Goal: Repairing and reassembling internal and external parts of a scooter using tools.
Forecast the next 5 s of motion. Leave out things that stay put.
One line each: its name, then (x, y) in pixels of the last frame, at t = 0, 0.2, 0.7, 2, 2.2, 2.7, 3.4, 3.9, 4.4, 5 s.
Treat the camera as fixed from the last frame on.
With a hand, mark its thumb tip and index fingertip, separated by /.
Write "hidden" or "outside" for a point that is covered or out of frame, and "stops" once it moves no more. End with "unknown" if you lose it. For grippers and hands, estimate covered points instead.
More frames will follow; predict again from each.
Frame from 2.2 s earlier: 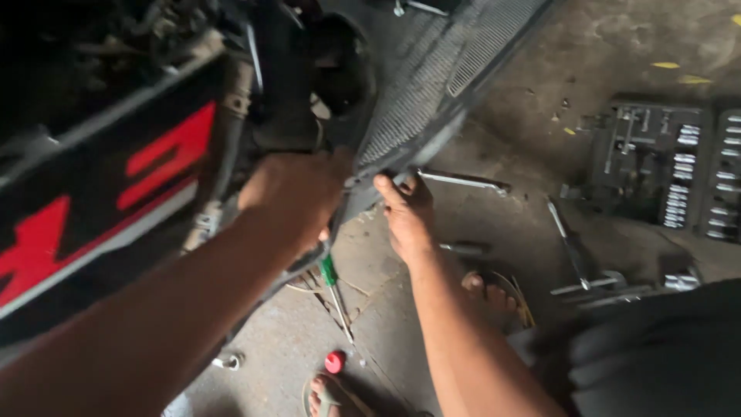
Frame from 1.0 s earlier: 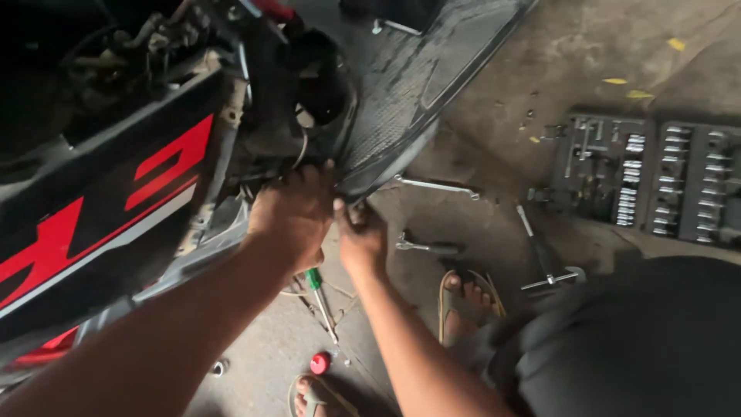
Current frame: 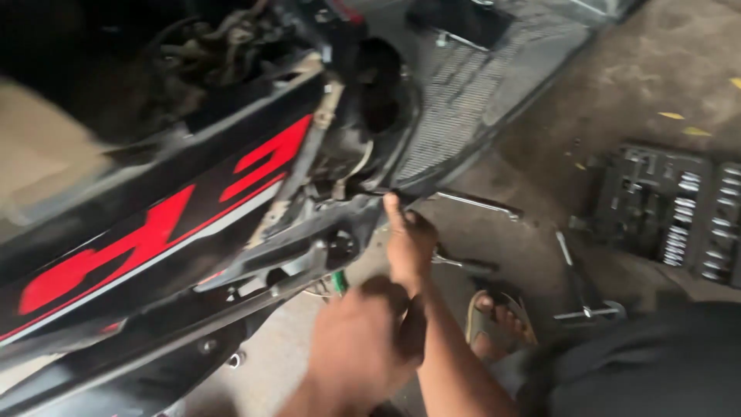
grey scooter side panel with metal guard rail: (261, 278) (265, 286) (280, 285) (271, 285) (273, 283) (270, 276) (272, 286) (275, 285) (277, 278) (275, 270)
left hand: (416, 331)/(397, 317) (347, 277)/(356, 272) (355, 234)/(366, 234) (340, 227)/(344, 220) (341, 224)/(347, 218) (335, 228)/(345, 221) (334, 228)/(340, 222) (341, 226)/(347, 214) (349, 227)/(359, 215) (349, 223)/(355, 213)
right hand: (390, 200)/(395, 233) (391, 201)/(398, 235) (396, 198)/(399, 226) (347, 196)/(358, 195) (346, 194)/(363, 194) (381, 200)/(372, 193) (347, 228)/(346, 213) (355, 220)/(357, 204) (366, 218)/(357, 204) (372, 215)/(359, 208)

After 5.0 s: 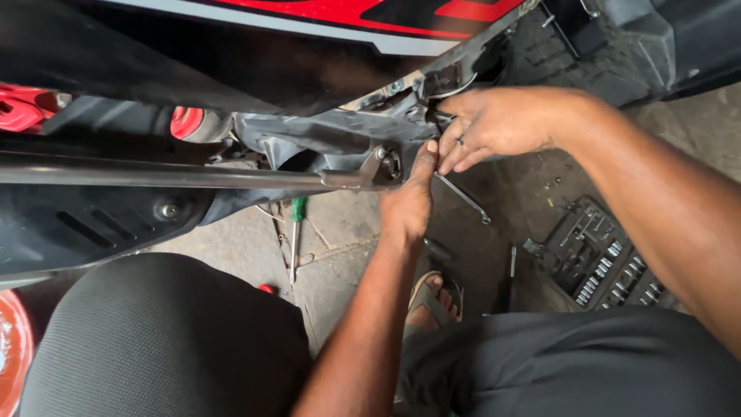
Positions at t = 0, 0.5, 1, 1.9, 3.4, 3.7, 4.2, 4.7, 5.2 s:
small metal screw: (460, 141) (439, 158) (434, 166) (433, 160) (427, 163) (428, 161) (428, 150) (427, 140) (424, 139)
left hand: (430, 145)/(413, 146) (426, 144)/(403, 142) (425, 143)/(410, 141) (425, 140)/(407, 136) (416, 160)/(431, 165) (414, 160)/(424, 173) (414, 151)/(429, 167) (417, 153)/(431, 168) (415, 152)/(418, 173)
right hand: (458, 150)/(436, 139) (447, 150)/(428, 132) (437, 157)/(421, 121) (439, 158)/(421, 119) (435, 153)/(426, 105) (434, 153)/(414, 114) (476, 137)/(456, 118) (429, 150)/(431, 143) (431, 144)/(433, 138)

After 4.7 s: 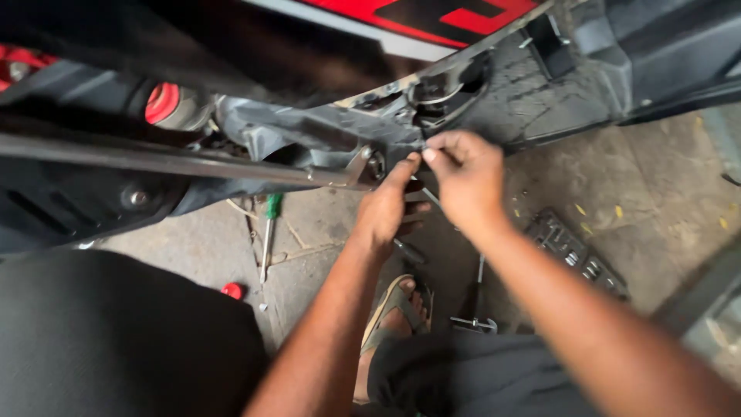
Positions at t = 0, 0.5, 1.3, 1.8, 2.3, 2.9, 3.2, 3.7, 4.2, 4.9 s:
left hand: (411, 158)/(422, 174) (410, 157)/(409, 178) (407, 150)/(417, 164) (404, 150)/(419, 166) (407, 148)/(421, 164) (413, 149)/(408, 158) (410, 147)/(425, 161) (412, 149)/(429, 173) (376, 190)/(379, 190) (395, 180)/(394, 178)
right hand: (423, 156)/(425, 150) (426, 150)/(428, 145) (422, 149)/(426, 119) (420, 148)/(421, 138) (421, 145)/(428, 142) (427, 149)/(428, 127) (420, 147)/(424, 142) (424, 143)/(428, 131) (429, 137)/(434, 116) (431, 142)/(429, 119)

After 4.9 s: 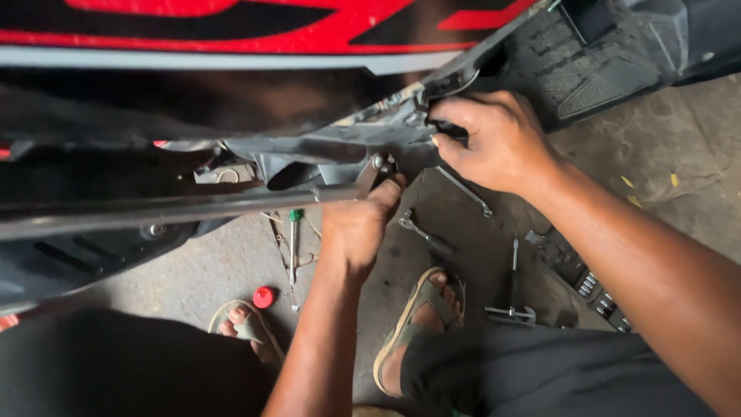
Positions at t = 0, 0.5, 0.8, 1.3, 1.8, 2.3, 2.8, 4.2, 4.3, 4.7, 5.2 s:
left hand: (401, 182)/(401, 179) (400, 182)/(396, 179) (392, 177)/(391, 171) (391, 181)/(383, 176) (392, 182)/(381, 170) stops
right hand: (436, 139)/(432, 115) (440, 144)/(440, 125) (434, 143)/(432, 115) (435, 148)/(435, 143) (453, 143)/(461, 132) (382, 296)/(384, 279) (435, 240)/(436, 227) (435, 153)/(440, 145) (434, 153)/(439, 145) (430, 151)/(435, 143) (430, 146)/(440, 118)

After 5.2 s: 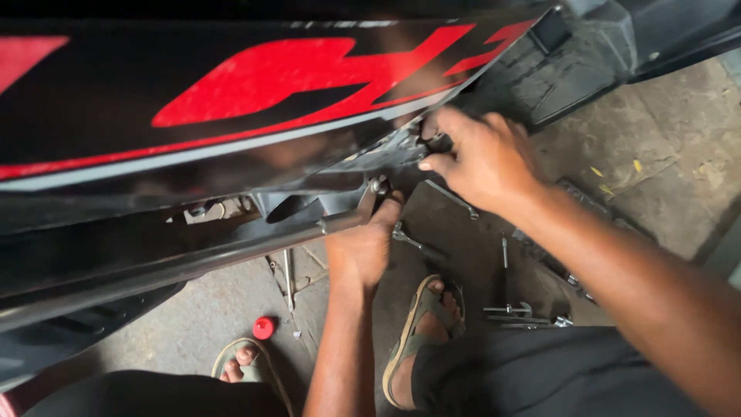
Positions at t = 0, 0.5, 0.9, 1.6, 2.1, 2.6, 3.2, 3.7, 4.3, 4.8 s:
grey scooter side panel with metal guard rail: (308, 206) (308, 210) (303, 198) (298, 196) (297, 203) (303, 191) (363, 168) (295, 182) (269, 200) (278, 212)
long yellow screwdriver with green handle: hidden hidden hidden hidden hidden hidden (461, 347) (487, 329) (594, 252) (564, 212)
left hand: (400, 197)/(379, 183) (400, 199)/(380, 185) (396, 197)/(375, 182) (388, 238)/(350, 216) (372, 222)/(348, 212) (382, 188)/(358, 176) (400, 184)/(382, 158) (382, 202)/(382, 228) (388, 205)/(398, 183) (387, 208)/(401, 190)
right hand: (425, 162)/(431, 133) (426, 160)/(426, 140) (422, 160)/(422, 140) (427, 167)/(444, 152) (492, 181)/(498, 149) (520, 195)/(521, 153) (468, 379)/(470, 376) (576, 398)/(575, 380) (720, 328)/(691, 255) (684, 252)/(663, 214)

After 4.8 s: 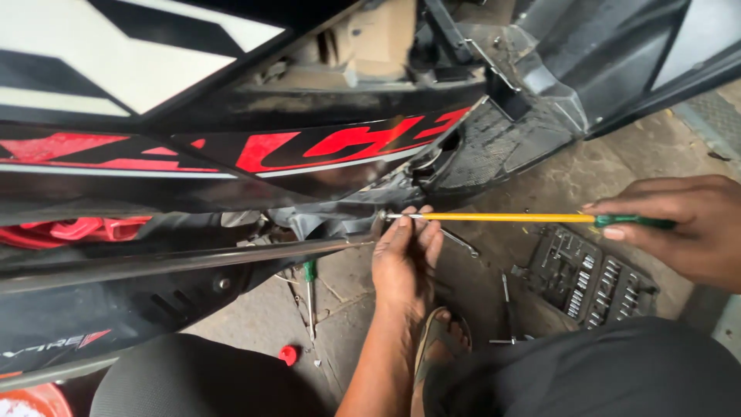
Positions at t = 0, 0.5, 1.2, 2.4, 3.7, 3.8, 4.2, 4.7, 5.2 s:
long yellow screwdriver with green handle: (527, 218) (515, 221) (520, 225) (523, 226) (529, 231) (521, 222) (525, 231) (522, 214) (525, 235)
left hand: (403, 221)/(412, 209) (397, 224)/(413, 221) (381, 223)/(362, 219) (388, 226)/(368, 208) (395, 217)/(375, 203) (394, 216)/(373, 203) (397, 220)/(374, 206) (390, 218)/(364, 209) (392, 225)/(366, 209)
right hand: (604, 237)/(590, 214) (607, 239)/(591, 214) (599, 243)/(592, 214) (606, 226)/(611, 233) (598, 219)/(602, 214) (597, 237)/(603, 235) (593, 226)/(592, 223) (594, 218)/(591, 211) (594, 239)/(586, 225)

